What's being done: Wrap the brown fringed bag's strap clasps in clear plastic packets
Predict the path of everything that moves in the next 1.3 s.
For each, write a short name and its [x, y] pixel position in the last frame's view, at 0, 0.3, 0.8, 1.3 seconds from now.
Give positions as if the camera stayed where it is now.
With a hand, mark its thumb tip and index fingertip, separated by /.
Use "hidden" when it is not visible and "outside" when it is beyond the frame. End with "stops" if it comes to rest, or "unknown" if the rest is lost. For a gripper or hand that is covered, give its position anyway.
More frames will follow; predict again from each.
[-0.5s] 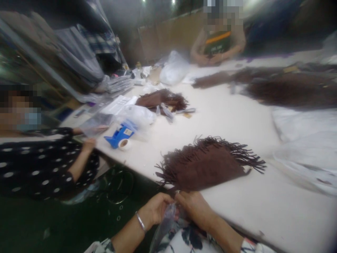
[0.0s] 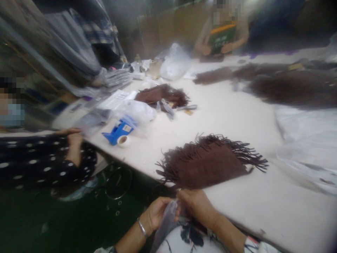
clear plastic packet: [166, 225] [162, 224] [162, 223] [148, 219]
left hand: [174, 202]/[178, 205] [175, 201]/[177, 202] [174, 200]/[173, 196] [177, 197]/[175, 197]

